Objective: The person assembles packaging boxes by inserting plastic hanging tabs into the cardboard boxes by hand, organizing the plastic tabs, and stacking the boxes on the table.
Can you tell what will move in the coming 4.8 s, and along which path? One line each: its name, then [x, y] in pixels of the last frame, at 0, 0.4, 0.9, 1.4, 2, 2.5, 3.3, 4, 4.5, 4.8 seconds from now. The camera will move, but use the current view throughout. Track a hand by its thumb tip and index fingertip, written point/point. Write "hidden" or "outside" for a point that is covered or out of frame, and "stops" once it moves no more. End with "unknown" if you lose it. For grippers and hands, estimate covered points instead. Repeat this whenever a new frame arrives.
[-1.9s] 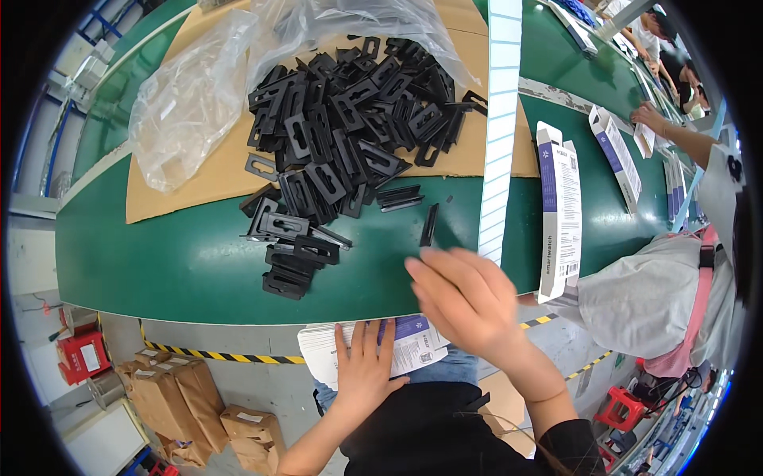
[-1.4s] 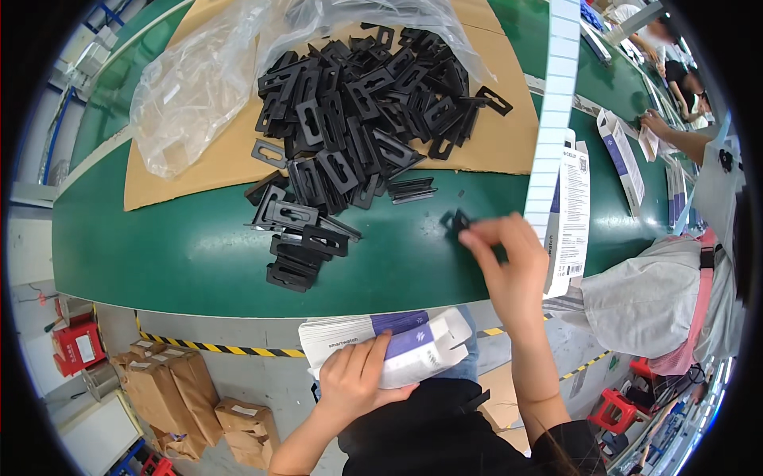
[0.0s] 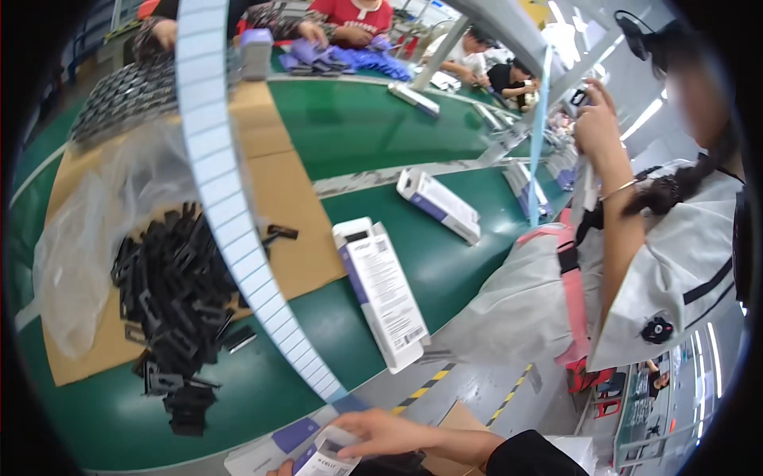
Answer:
white and purple cardboard box: [324, 458] [328, 447] [334, 443] [309, 387] [381, 289] stops
black plastic hanging tab: [335, 447] [333, 439] [335, 436] [342, 353] [357, 224] stops
white and purple cardboard box: [274, 449] [274, 449] [274, 449] [274, 449] [274, 449] [305, 456] [312, 471] [313, 472] [314, 469] [323, 463]
black plastic hanging tab: hidden hidden hidden hidden [242, 338] [276, 376] [326, 442] [326, 449] [319, 437] [323, 437]
left hand: outside/[286, 462] outside/[289, 457] outside/[289, 457] [315, 457]/[292, 436] [331, 463]/[295, 419] [331, 472]/[291, 446] outside/[288, 459] outside/[284, 456] outside/[291, 449] outside
right hand: [340, 455]/[323, 431] [338, 448]/[325, 427] [336, 442]/[326, 422] [352, 425]/[358, 384] [274, 371]/[251, 358] [292, 386]/[290, 376] [347, 447]/[343, 437] [342, 461]/[319, 437] [337, 439]/[316, 422] [350, 462]/[348, 409]

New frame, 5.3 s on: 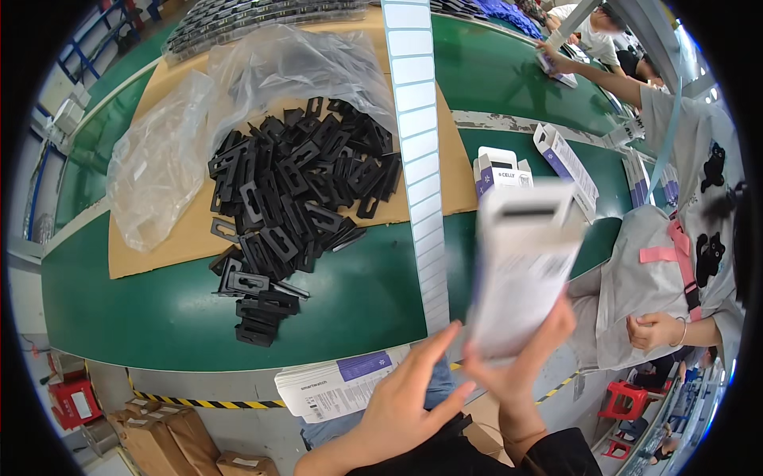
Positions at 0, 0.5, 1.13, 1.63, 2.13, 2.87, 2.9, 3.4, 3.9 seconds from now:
white and purple cardboard box: [522, 271] [544, 225] stops
black plastic hanging tab: [527, 213] [513, 146] hidden hidden hidden hidden hidden hidden hidden
white and purple cardboard box: [340, 383] [340, 383] [377, 398] [368, 385] [371, 376] [390, 358] [392, 356] [425, 339] [467, 251]
black plastic hanging tab: hidden hidden [378, 297] [445, 351] [419, 343] [403, 341] [402, 342] [408, 269] [412, 163]
left hand: [465, 387]/[445, 333] [376, 412]/[358, 361] [384, 428]/[356, 382] [382, 409]/[340, 377] [382, 404]/[341, 369] [370, 402]/[344, 352] [369, 401]/[342, 352] [367, 378]/[349, 335] [430, 333]/[414, 292]
right hand: [471, 340]/[560, 282] [400, 309]/[375, 292] [387, 310]/[391, 298] [437, 367]/[450, 357] [422, 355]/[428, 345] [403, 359]/[403, 322] [402, 359]/[403, 320] [426, 343]/[432, 317] [444, 338]/[520, 279]

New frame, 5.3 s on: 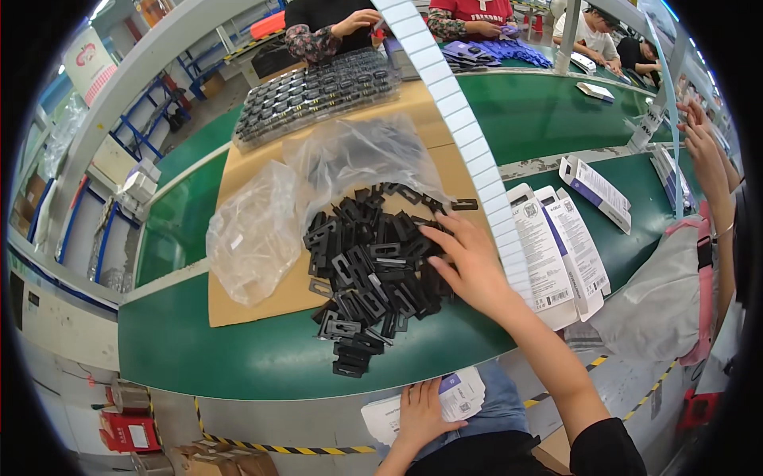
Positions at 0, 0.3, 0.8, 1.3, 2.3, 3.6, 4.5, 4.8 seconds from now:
white and purple cardboard box: [429, 402] [429, 402] [450, 420] [460, 431] [464, 431] [577, 268] [501, 273] [501, 273]
black plastic hanging tab: hidden hidden [481, 371] [481, 400] [483, 407] [598, 200] hidden hidden
white and purple cardboard box: hidden hidden [403, 391] [403, 391] [403, 391] [403, 391] [434, 401] [432, 399]
black plastic hanging tab: hidden hidden hidden hidden hidden hidden [473, 293] [466, 334]
bunch of black plastic tabs: [429, 244] [446, 274] [436, 277] stops
left hand: [464, 421]/[438, 376] [464, 424]/[439, 382] [459, 439]/[431, 399] [467, 441]/[435, 413] [470, 447]/[440, 417] [480, 416]/[471, 395] [464, 436]/[429, 406] [463, 439]/[427, 418]
right hand: [436, 259]/[430, 233] [439, 304]/[444, 294] [486, 383]/[496, 366] [485, 410]/[491, 403] [482, 414]/[477, 395] [578, 292]/[576, 279] [488, 301]/[491, 292] [478, 344]/[488, 337]

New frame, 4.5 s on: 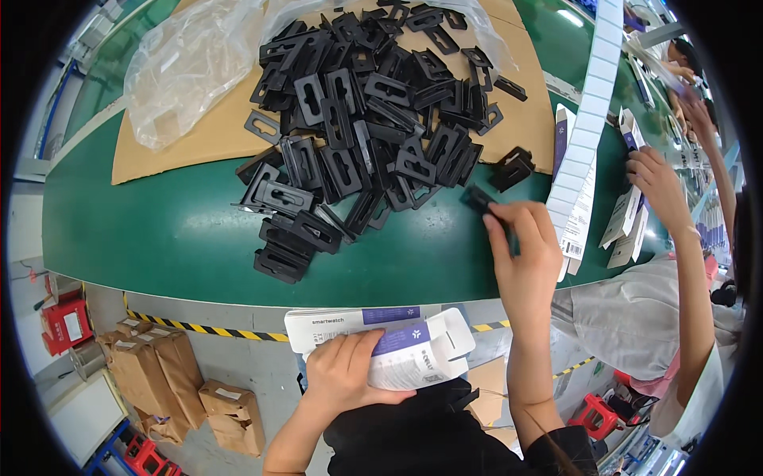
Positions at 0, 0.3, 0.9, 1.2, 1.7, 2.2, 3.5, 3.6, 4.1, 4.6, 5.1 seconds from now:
white and purple cardboard box: [405, 355] [405, 354] [410, 356] [415, 356] [420, 354] [430, 357] [586, 184] stops
black plastic hanging tab: [479, 200] [455, 252] [453, 331] [450, 342] [453, 339] [454, 340] hidden hidden hidden hidden hidden
white and purple cardboard box: [346, 321] [346, 321] [346, 321] [346, 321] [346, 321] [346, 321] [346, 321] [385, 338] [396, 364] [397, 361] [404, 365]
black plastic hanging tab: hidden hidden hidden hidden hidden hidden [487, 194] [480, 209] [446, 342] [440, 338] [444, 350]
left hand: [408, 379]/[374, 333] [409, 386]/[371, 350] [411, 392]/[368, 348] [411, 395]/[369, 353] [413, 393]/[372, 354] [416, 390]/[367, 359] [381, 361]/[372, 306] [388, 366]/[371, 313] [398, 394]/[367, 352] [405, 394]/[368, 349] [406, 398]/[370, 358]
right hand: [495, 218]/[506, 209] [466, 272]/[484, 268] [455, 346]/[465, 341] [447, 350]/[448, 304] [451, 353]/[445, 322] [460, 348]/[476, 300] [508, 210]/[508, 189] [498, 227]/[503, 211] [448, 357]/[453, 347] [444, 355]/[456, 344] [446, 360]/[458, 326]

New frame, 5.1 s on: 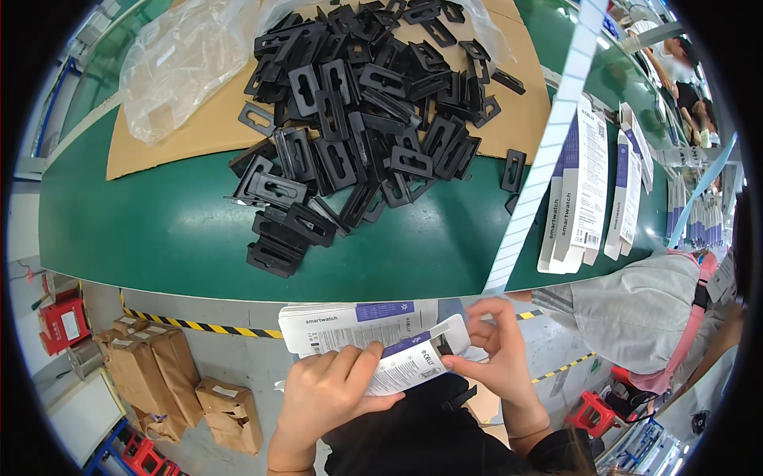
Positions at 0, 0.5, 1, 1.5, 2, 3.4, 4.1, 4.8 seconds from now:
white and purple cardboard box: [403, 362] [408, 363] [411, 358] [443, 363] [592, 176] [617, 168] stops
black plastic hanging tab: [444, 346] [448, 347] [445, 333] [458, 335] [589, 94] hidden hidden [580, 94]
white and purple cardboard box: [346, 324] [346, 324] [346, 324] [346, 324] [346, 324] [433, 348] [440, 323] [404, 322]
black plastic hanging tab: hidden hidden hidden hidden hidden [496, 338] [452, 330] [428, 326]
left hand: [404, 395]/[368, 354] [402, 395]/[370, 352] [405, 386]/[373, 346] [454, 380]/[400, 365] [407, 356]/[408, 316] [407, 373]/[390, 326] [386, 366]/[383, 318] [374, 365]/[365, 310]
right hand: [445, 356]/[457, 321] [446, 364]/[441, 328] [445, 345]/[442, 315] [410, 397]/[420, 362] [624, 203]/[631, 192] [470, 346]/[477, 336] [435, 335]/[430, 309] [416, 328]/[413, 301]

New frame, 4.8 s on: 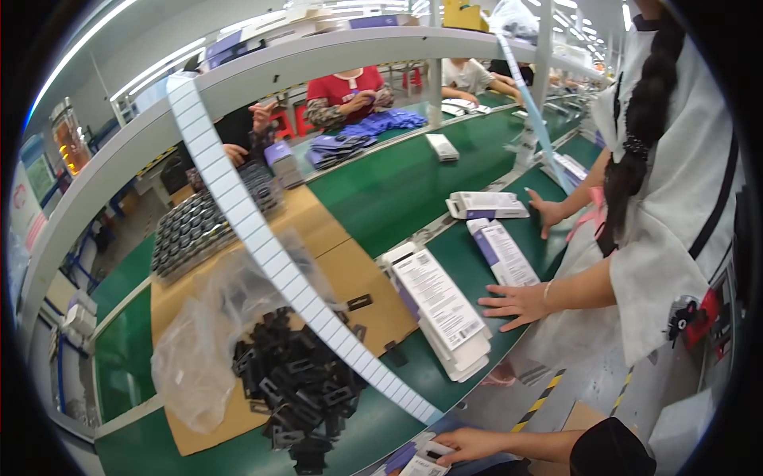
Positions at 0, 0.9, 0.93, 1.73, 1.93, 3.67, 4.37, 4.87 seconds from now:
white and purple cardboard box: [423, 462] [433, 451] [433, 451] [394, 452] [381, 451] [433, 285] stops
black plastic hanging tab: [434, 455] [436, 441] [436, 442] hidden hidden [390, 250] stops
left hand: outside/[398, 470] outside/[397, 464] outside/[396, 465] outside/[387, 470] [383, 460]/[361, 453] outside outside/[393, 462] outside/[392, 469]
right hand: [438, 460]/[429, 446] [437, 445]/[426, 431] [437, 445]/[426, 431] [431, 470]/[431, 447] [421, 470]/[423, 446] [439, 422]/[422, 412] [399, 362]/[396, 350] [400, 365]/[398, 352]

